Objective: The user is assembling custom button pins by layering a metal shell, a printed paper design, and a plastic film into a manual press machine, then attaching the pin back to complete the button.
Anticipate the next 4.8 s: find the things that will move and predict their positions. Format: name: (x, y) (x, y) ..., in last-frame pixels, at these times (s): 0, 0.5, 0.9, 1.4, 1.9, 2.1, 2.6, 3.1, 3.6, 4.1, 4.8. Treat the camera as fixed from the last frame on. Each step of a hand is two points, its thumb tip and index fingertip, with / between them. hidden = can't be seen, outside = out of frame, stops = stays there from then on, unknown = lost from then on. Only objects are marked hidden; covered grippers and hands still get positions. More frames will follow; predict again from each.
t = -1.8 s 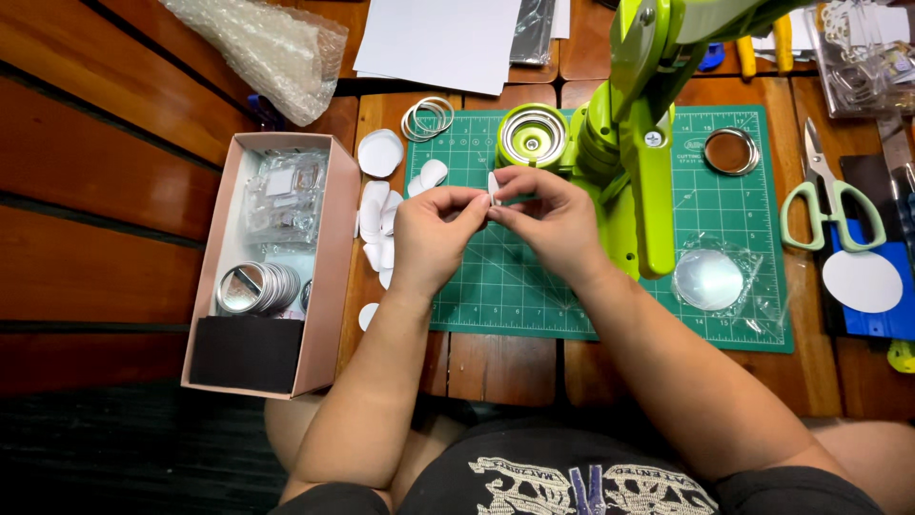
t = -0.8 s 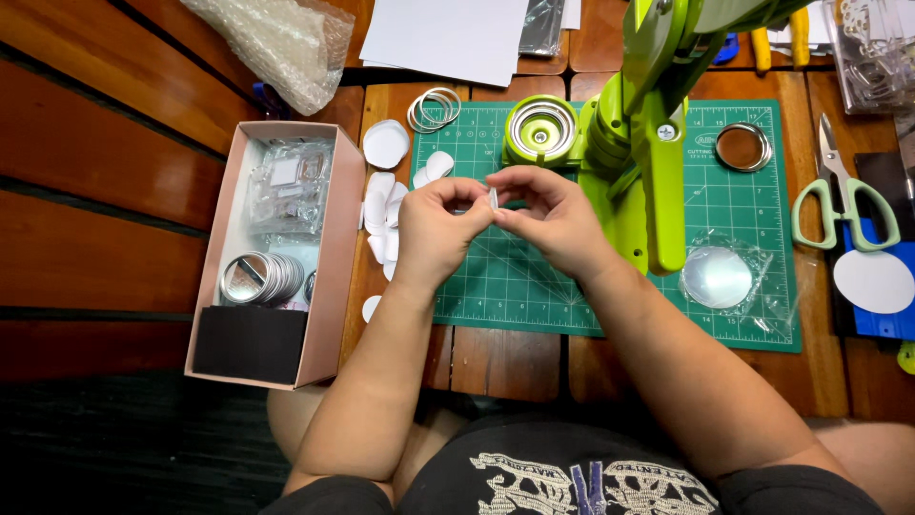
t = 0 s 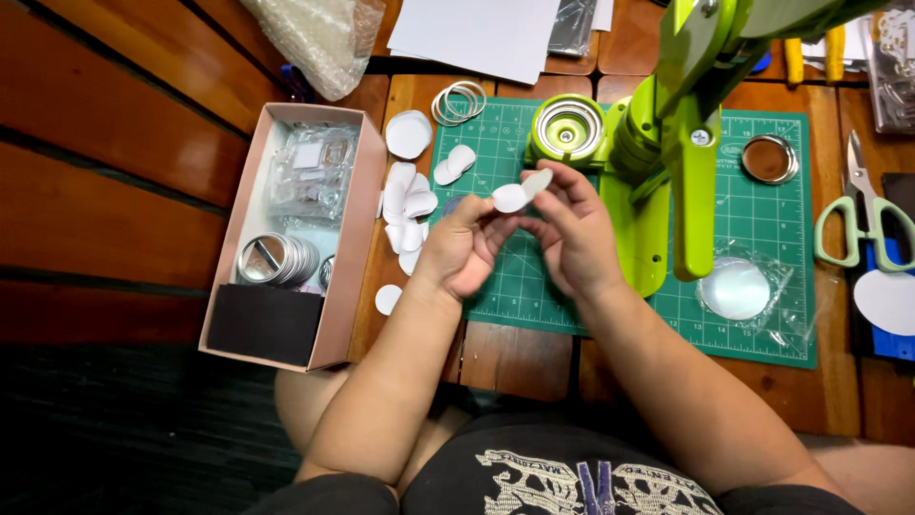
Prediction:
small white adhesive disc: (536, 183) (551, 210) (573, 221) (573, 219) (552, 202) (528, 204) (512, 200) (511, 199) (509, 198) (501, 205) (505, 198)
round mirror disc with gray back: hidden (464, 219) (464, 219) (473, 212) (488, 190) (505, 196) (508, 195) (507, 195) (506, 195) (501, 207) (507, 200)
left hand: (494, 200)/(500, 199) (399, 195)/(395, 201) (449, 212)/(439, 184) (478, 232)/(458, 204) (468, 179)/(485, 182) (486, 192)/(504, 186) (494, 199)/(511, 187) (494, 198)/(510, 186) (500, 188)/(514, 183) (514, 195)/(508, 189) (515, 207)/(511, 179)
right hand: (538, 195)/(542, 165) (571, 214)/(547, 192) (593, 227)/(566, 207) (588, 228)/(575, 202) (546, 224)/(561, 189) (517, 222)/(526, 193) (515, 211)/(514, 194) (513, 208)/(514, 192) (512, 213)/(513, 195) (529, 200)/(523, 185) (528, 189)/(523, 180)

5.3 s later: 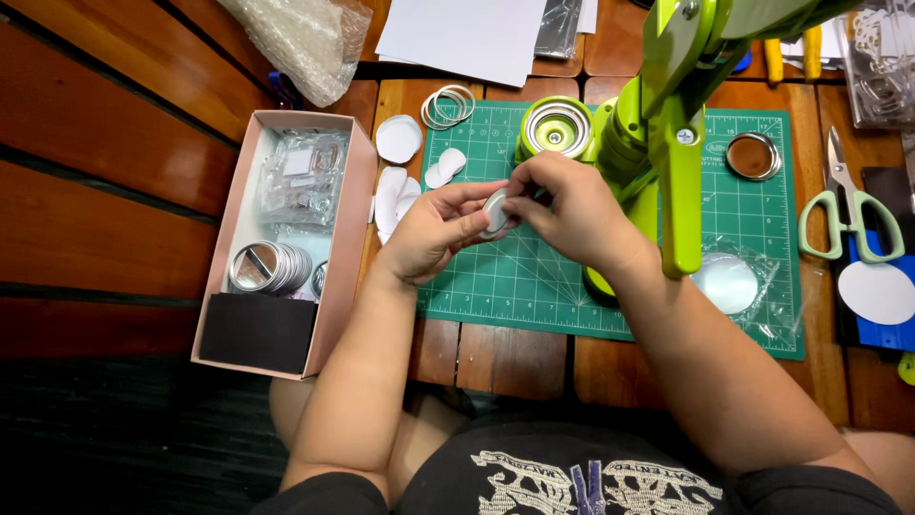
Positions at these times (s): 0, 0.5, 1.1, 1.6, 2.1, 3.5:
small white adhesive disc: (496, 212) (500, 214) (491, 192) (362, 140) (393, 152) (558, 129)
round mirror disc with gray back: (496, 215) (498, 217) (490, 196) (364, 144) (393, 155) (558, 131)
left hand: (492, 215)/(502, 183) (502, 227)/(508, 184) (481, 189)/(484, 163) (331, 139)/(340, 115) (365, 157)/(374, 134) (540, 107)/(543, 104)
right hand: (512, 202)/(515, 193) (516, 204)/(520, 200) (503, 213)/(515, 216) (446, 215)/(451, 212) (442, 224)/(437, 209) (595, 310)/(585, 302)

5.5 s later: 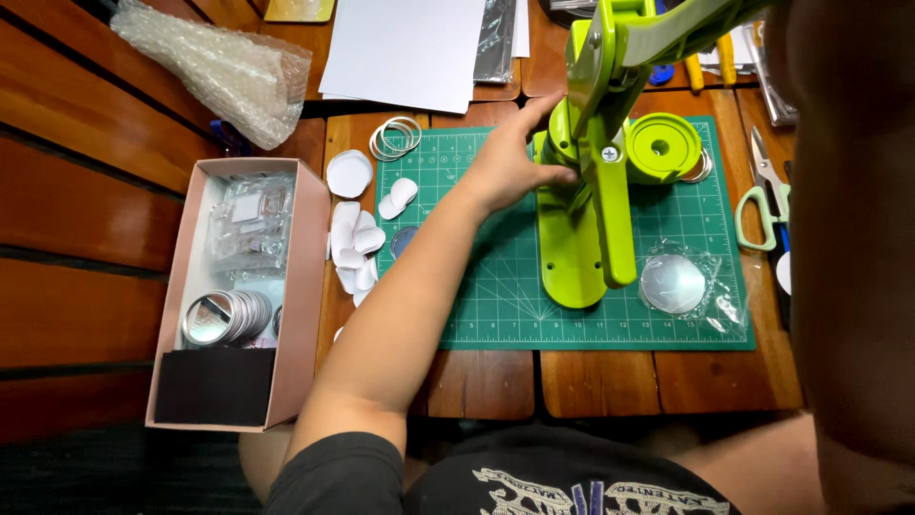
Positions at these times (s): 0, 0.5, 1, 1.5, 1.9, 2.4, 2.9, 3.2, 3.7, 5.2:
green button press lever: hidden hidden (655, 59) (636, 101) (636, 113) (629, 124) (625, 136) (622, 135) (623, 132) (622, 104)
left hand: (575, 182)/(563, 92) (573, 166)/(555, 87) (566, 213)/(574, 231) (634, 134)/(647, 167) (685, 141)/(681, 186) (690, 155)/(650, 206) (700, 174)/(651, 216) (687, 189)/(648, 221) (692, 182)/(650, 218) (606, 153)/(645, 175)

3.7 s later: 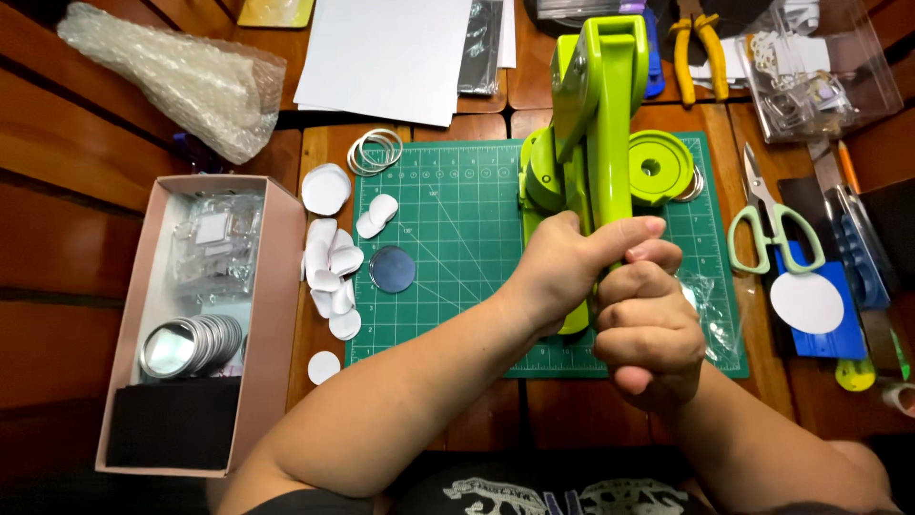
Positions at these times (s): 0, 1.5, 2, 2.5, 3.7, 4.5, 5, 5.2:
green button press lever: (612, 154) (604, 126) (640, 53) (643, 62) stops
purple printed mirror button: hidden hidden hidden hidden (485, 174) (452, 229) (461, 267) (461, 274)
left hand: (685, 218)/(640, 248) (594, 181)/(636, 202) (621, 212)/(618, 232) (603, 212)/(625, 232) (465, 218)/(481, 129) (429, 213)/(444, 200) (437, 255)/(450, 242) (437, 256)/(449, 245)
right hand: (634, 397)/(600, 364) (675, 331)/(625, 321) (816, 11)/(703, 52) unknown

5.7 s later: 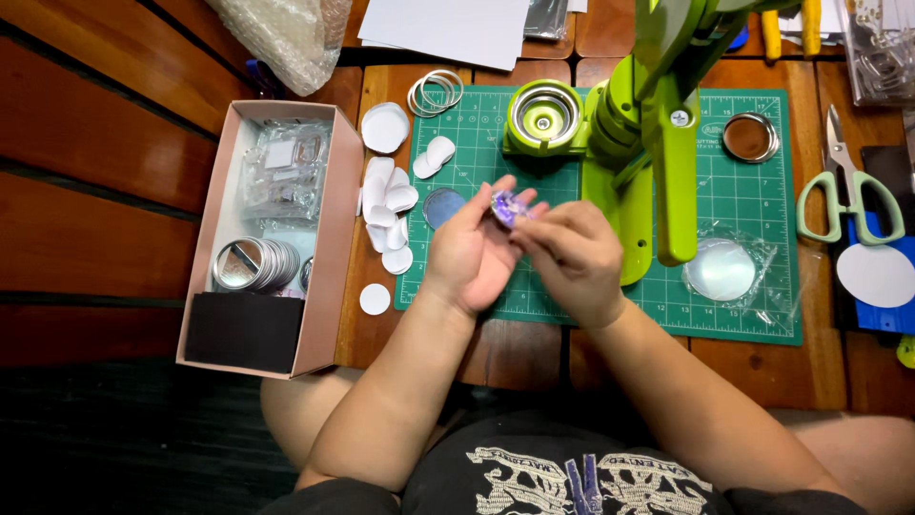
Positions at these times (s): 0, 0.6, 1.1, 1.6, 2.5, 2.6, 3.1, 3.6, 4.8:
purple printed mirror button: (510, 210) (530, 199) (529, 195) (516, 205) (297, 258) (306, 248) hidden hidden hidden
left hand: (488, 187)/(515, 179) (499, 191)/(516, 180) (503, 181)/(498, 181) (492, 190)/(499, 168) (292, 248)/(302, 240) (295, 257)/(312, 246) (332, 256)/(322, 253) (302, 271)/(306, 271) (546, 171)/(550, 74)
right hand: (518, 231)/(521, 226) (553, 206)/(559, 181) (556, 204)/(560, 199) (542, 219)/(547, 207) (608, 260)/(609, 251) (612, 262)/(612, 255) (664, 264)/(663, 247) (711, 227)/(707, 219) (879, 261)/(882, 254)

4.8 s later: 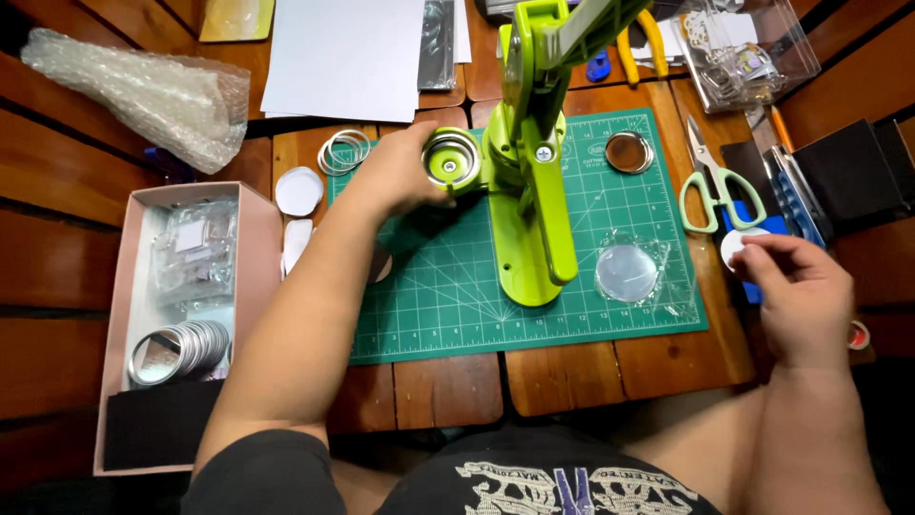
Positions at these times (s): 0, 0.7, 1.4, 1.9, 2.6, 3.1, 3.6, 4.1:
green rotating die with metal ring: (449, 160) (501, 152) hidden hidden hidden hidden hidden hidden
round paper design with white back: (741, 249) (740, 252) (766, 250) (766, 250) hidden hidden hidden (748, 252)
shiny metal button shell: (628, 152) (628, 152) (628, 152) (633, 160) (660, 130) (604, 131) (595, 140) (595, 140)
left hand: (452, 211)/(441, 124) (514, 198)/(509, 120) (487, 236)/(464, 194) (488, 238)/(471, 201) (473, 238)/(461, 209) (487, 250)/(481, 223) (486, 253)/(478, 227) (489, 248)/(485, 222)
right hand: (746, 246)/(748, 239) (743, 233)/(747, 221) (627, 175)/(630, 166) (632, 184)/(639, 177) (669, 141)/(675, 137) (619, 116)/(619, 101) (619, 131)/(628, 110) (726, 281)/(748, 256)

